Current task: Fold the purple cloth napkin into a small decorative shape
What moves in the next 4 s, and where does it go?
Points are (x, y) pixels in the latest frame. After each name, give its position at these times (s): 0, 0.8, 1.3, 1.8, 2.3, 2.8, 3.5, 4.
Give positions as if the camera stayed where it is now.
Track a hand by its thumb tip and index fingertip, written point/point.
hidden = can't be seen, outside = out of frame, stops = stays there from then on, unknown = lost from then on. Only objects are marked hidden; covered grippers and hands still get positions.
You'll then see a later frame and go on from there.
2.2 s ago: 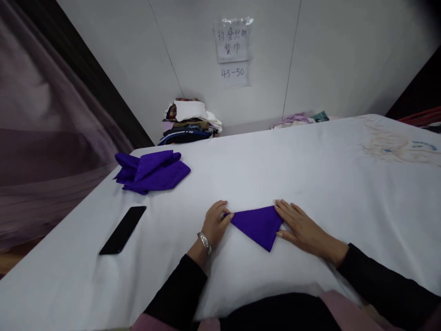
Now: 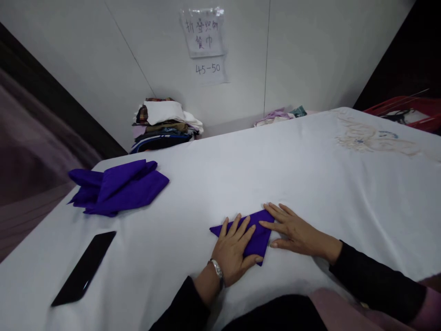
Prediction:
triangular folded purple napkin: (255, 231) (250, 235) (257, 229) (250, 225) (240, 210) (243, 210) stops
left hand: (260, 259)/(257, 226) (226, 250)/(234, 226) (239, 235)/(248, 224) (243, 225)/(243, 225) (232, 207)/(229, 202) (249, 220)/(246, 200) (255, 227)/(250, 204) (255, 227)/(251, 204)
right hand: (274, 245)/(260, 222) (274, 246)/(260, 224) (272, 245)/(260, 219) (270, 228)/(261, 225) (256, 208)/(260, 211) (255, 207)/(260, 210) (263, 209)/(268, 218) (265, 209)/(269, 215)

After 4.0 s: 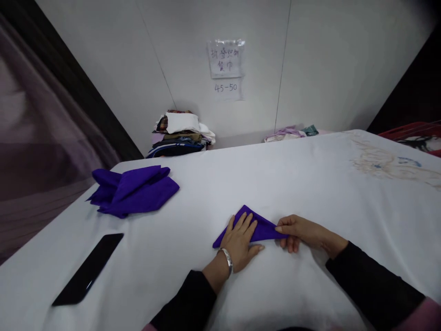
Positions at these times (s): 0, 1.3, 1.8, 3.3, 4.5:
triangular folded purple napkin: (254, 226) (261, 226) (268, 260) (249, 225) (248, 228)
left hand: (264, 247)/(260, 221) (262, 229)/(268, 225) (273, 223)/(266, 218) (248, 195)/(252, 194) (246, 195)/(249, 191)
right hand: (275, 229)/(279, 236) (283, 214)/(279, 222) (281, 222)/(273, 210) (254, 198)/(247, 195) (253, 203)/(241, 197)

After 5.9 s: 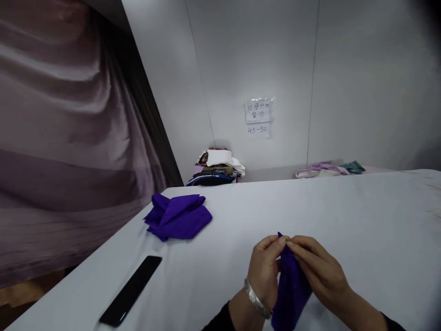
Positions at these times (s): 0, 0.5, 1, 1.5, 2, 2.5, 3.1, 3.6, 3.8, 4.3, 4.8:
triangular folded purple napkin: (291, 286) (287, 281) (292, 280) (293, 284) (294, 285) (295, 286) (295, 285) (294, 279) stops
left hand: (286, 238)/(289, 242) (283, 236)/(284, 239) (284, 236)/(284, 236) (289, 237)/(287, 238) (291, 239)/(289, 240) (290, 238)/(289, 240) (289, 239)/(289, 240) (286, 238)/(286, 238) (286, 238)/(286, 238) (296, 246)/(300, 249) (297, 249)/(293, 241)
right hand: (300, 260)/(287, 245) (303, 260)/(290, 249) (303, 259)/(294, 248) (301, 259)/(293, 250) (299, 258)/(290, 246) (300, 260)/(290, 256) (302, 262)/(292, 259) (304, 262)/(295, 260) (305, 262)/(296, 261) (312, 263)/(305, 259) (313, 260)/(305, 254)

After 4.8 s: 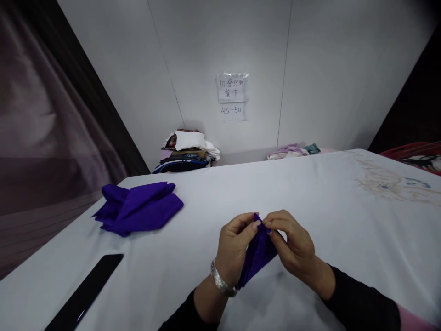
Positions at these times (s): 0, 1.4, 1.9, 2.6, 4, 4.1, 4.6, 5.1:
left hand: (261, 224)/(258, 217) (260, 225)/(256, 227) (258, 222)/(256, 226) (261, 225)/(259, 222) (257, 220)/(258, 225) (256, 218)/(258, 225) (258, 219)/(259, 227) (258, 221)/(264, 225)

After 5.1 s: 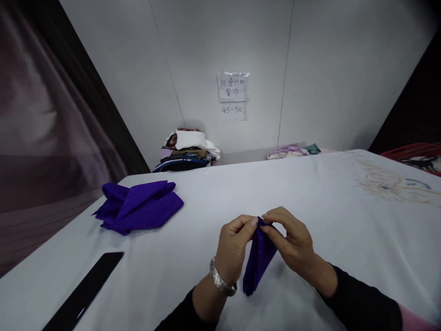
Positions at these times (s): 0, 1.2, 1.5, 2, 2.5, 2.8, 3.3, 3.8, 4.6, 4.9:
triangular folded purple napkin: (260, 255) (261, 245) (261, 229) (254, 246) (253, 258) stops
left hand: (258, 220)/(264, 225) (260, 230)/(263, 229) (264, 238)/(259, 211) (239, 240)/(246, 240) (205, 250)/(211, 239) (215, 253)/(221, 240) (216, 247)/(221, 244) (214, 251)/(221, 246) stops
right hand: (268, 227)/(262, 221) (260, 232)/(255, 233) (270, 219)/(262, 219) (274, 262)/(265, 266) (278, 288)/(269, 291) (282, 286)/(270, 290) (286, 283)/(273, 285) (286, 282)/(273, 284) (282, 288)/(273, 296) (284, 294)/(273, 301)

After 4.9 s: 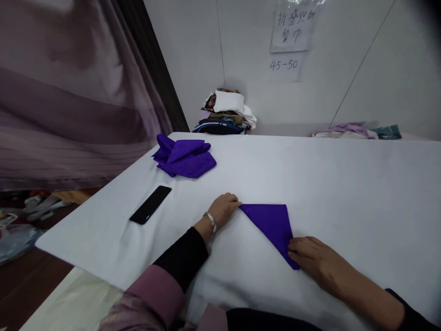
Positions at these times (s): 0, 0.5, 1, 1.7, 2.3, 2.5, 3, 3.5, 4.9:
triangular folded purple napkin: (274, 226) (272, 222) (275, 224) (275, 223) (271, 221) (269, 221) (271, 222) (268, 217) (271, 215)
left hand: (236, 205)/(243, 207) (253, 209)/(241, 209) (250, 207)/(258, 207) (293, 247)/(268, 209) (292, 252)/(269, 211) (296, 256)/(270, 213) (296, 256)/(270, 214) (275, 242)/(269, 214) (239, 202)/(241, 205)
right hand: (299, 261)/(286, 262) (297, 272)/(284, 255) (296, 268)/(283, 254) (297, 279)/(284, 255) (281, 240)/(276, 215) (269, 230)/(269, 208) (272, 220)/(271, 199) (263, 263)/(268, 221) unknown

